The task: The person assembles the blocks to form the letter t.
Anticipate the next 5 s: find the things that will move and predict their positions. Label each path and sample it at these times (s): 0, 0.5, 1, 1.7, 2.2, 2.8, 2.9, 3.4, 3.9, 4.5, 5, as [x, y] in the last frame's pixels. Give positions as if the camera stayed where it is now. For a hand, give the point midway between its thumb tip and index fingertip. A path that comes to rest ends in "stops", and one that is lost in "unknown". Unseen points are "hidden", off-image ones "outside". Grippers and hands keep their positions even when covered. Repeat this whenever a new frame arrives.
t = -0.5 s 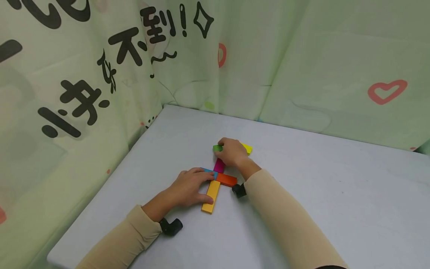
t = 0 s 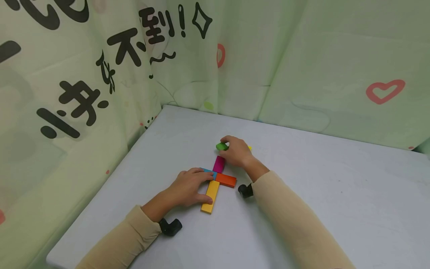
small green square block: [222, 147] [223, 149] [225, 151] [229, 160] [232, 168] [233, 173] [233, 174] [233, 185] [228, 197] [225, 207] [222, 213]
right hand: [227, 146] [230, 146] [233, 150] [236, 159] [239, 167] [240, 172] [241, 174] [239, 184] [235, 196] [231, 206] [229, 209]

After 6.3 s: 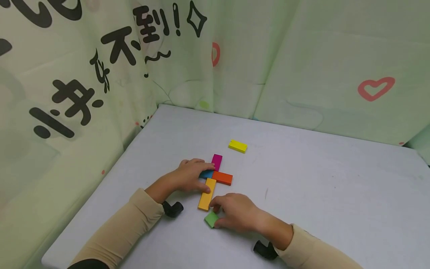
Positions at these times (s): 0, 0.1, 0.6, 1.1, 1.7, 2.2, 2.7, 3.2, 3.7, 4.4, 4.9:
right hand: [218, 215] [218, 215] [216, 216] [215, 213] [214, 212] [215, 214] [215, 213] [215, 214] [215, 214] [231, 196] [240, 167]

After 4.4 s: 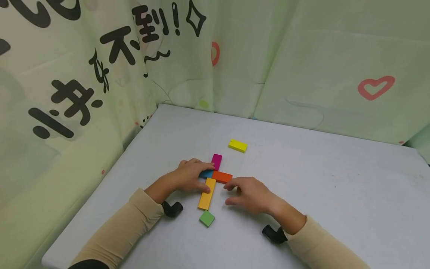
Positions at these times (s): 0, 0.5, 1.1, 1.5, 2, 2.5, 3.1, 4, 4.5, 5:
bright yellow rectangular block: [237, 146] [237, 146] [238, 146] [237, 145] [239, 146] [243, 148] [245, 150] [244, 158] [243, 167] [242, 181]
right hand: [230, 195] [240, 167] [243, 147] [245, 146] [247, 145] [251, 147] [253, 149] [251, 157] [251, 166] [249, 181]

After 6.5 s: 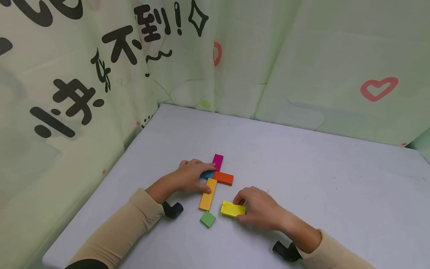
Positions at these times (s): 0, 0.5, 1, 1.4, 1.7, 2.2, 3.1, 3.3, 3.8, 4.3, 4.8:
bright yellow rectangular block: [233, 210] [232, 216] [230, 220] [230, 223] [230, 224] [229, 227] [228, 229] stops
right hand: [241, 210] [238, 216] [238, 222] [237, 224] [237, 225] [236, 228] [235, 230] stops

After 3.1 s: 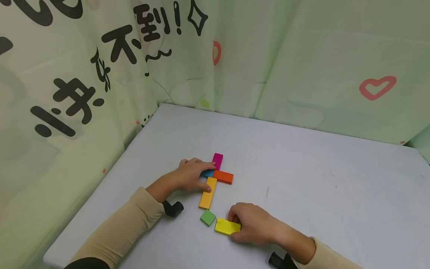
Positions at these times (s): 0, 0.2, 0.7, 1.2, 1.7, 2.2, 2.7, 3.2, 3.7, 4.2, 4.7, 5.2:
right hand: [235, 228] [234, 228] [234, 228] [234, 228] [233, 229] [233, 229] [234, 229] [234, 228] [234, 228] [235, 229] [241, 208] [248, 195]

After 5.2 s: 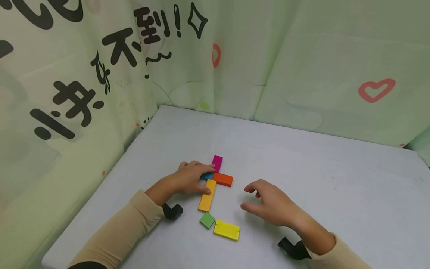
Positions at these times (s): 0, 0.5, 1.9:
right hand: [248, 198] [250, 195] [260, 192]

